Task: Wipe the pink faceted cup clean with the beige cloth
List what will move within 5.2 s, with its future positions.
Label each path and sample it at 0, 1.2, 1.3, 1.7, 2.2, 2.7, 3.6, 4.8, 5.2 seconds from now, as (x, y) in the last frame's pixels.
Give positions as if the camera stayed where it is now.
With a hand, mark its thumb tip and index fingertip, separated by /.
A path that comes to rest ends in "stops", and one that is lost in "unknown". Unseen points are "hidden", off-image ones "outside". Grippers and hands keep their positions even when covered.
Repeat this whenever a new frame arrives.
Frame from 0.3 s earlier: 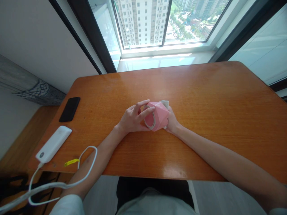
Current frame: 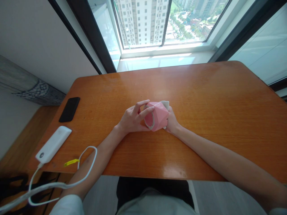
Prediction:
beige cloth: (166, 105) (168, 107) (169, 107) (169, 108) (168, 109) (167, 112) (168, 111) (167, 103) (168, 104)
left hand: (154, 126)/(153, 107) (156, 131)/(150, 102) (156, 132)/(150, 102) (157, 132)/(150, 102) (155, 130)/(149, 103) (155, 131)/(151, 105) (148, 122)/(153, 107) (157, 130)/(149, 98) (157, 131)/(149, 99)

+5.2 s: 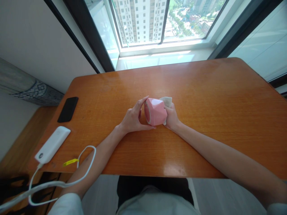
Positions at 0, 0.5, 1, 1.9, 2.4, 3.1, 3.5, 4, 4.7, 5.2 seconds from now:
pink faceted cup: (156, 112) (156, 112) (151, 117) (152, 114) (157, 113) (157, 114) (157, 114) stops
beige cloth: (167, 103) (168, 106) (165, 112) (166, 110) (169, 104) (165, 102) stops
left hand: (156, 130)/(148, 97) (154, 131)/(148, 100) (149, 129)/(151, 108) (146, 127)/(150, 98) (155, 131)/(148, 97) (149, 123)/(162, 123) (149, 121)/(162, 123) (150, 123)/(162, 122) (153, 126)/(159, 113) (154, 126)/(157, 108)
right hand: (157, 106)/(160, 108) (156, 106)/(159, 112) (154, 113)/(160, 121) (155, 110)/(159, 117) (158, 106)/(161, 110) (155, 107)/(157, 109) stops

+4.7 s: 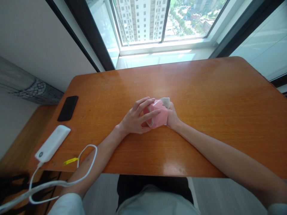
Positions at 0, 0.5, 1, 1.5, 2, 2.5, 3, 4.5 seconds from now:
pink faceted cup: (156, 113) (156, 113) (155, 113) (152, 113) (150, 112) (151, 112) (152, 111) (149, 113)
left hand: (154, 125)/(160, 112) (154, 126)/(158, 107) (157, 130)/(153, 99) (155, 124)/(149, 101) (150, 115)/(149, 105) (151, 131)/(150, 100) (153, 126)/(155, 106) (154, 126)/(150, 100)

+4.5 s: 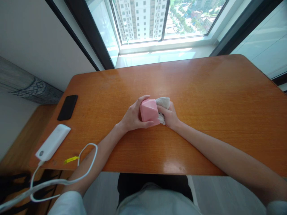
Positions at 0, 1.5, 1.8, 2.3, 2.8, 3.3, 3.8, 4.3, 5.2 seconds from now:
left hand: (154, 125)/(150, 99) (156, 129)/(153, 100) (155, 126)/(150, 100) (145, 105)/(150, 106) (152, 133)/(152, 104) (155, 132)/(155, 107) (154, 123)/(150, 102) (142, 102)/(149, 104) (157, 126)/(156, 107)
right hand: (153, 107)/(157, 111) (153, 106)/(156, 110) (153, 106)/(157, 111) (150, 109)/(154, 113) (152, 108)/(155, 112) (151, 107)/(155, 112) (151, 109)/(156, 113) (149, 111)/(154, 115) (151, 109)/(157, 113)

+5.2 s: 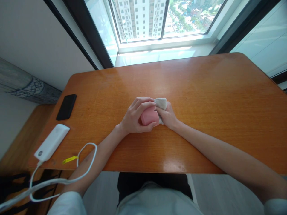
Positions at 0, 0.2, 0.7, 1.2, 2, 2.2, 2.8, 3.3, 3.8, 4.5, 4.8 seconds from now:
left hand: (156, 125)/(156, 106) (151, 114)/(151, 102) (141, 99)/(149, 105) (152, 134)/(156, 116) (145, 104)/(150, 103) (141, 110)/(148, 101) (153, 121)/(156, 109) (143, 100)/(149, 107) (143, 120)/(151, 108) (148, 110)/(153, 106) (144, 104)/(150, 102)

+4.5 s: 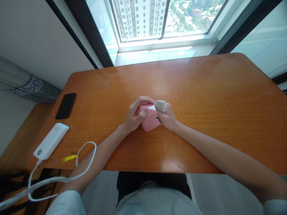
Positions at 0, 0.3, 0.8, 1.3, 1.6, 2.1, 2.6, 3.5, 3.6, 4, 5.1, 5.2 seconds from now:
left hand: (148, 109)/(153, 105) (144, 103)/(150, 102) (154, 129)/(156, 120) (154, 125)/(157, 113) (148, 110)/(152, 104) (140, 96)/(149, 105) (149, 130)/(155, 117) (145, 102)/(151, 105) (142, 100)/(149, 106) (136, 105)/(145, 101) (143, 100)/(150, 106) (142, 100)/(149, 107)

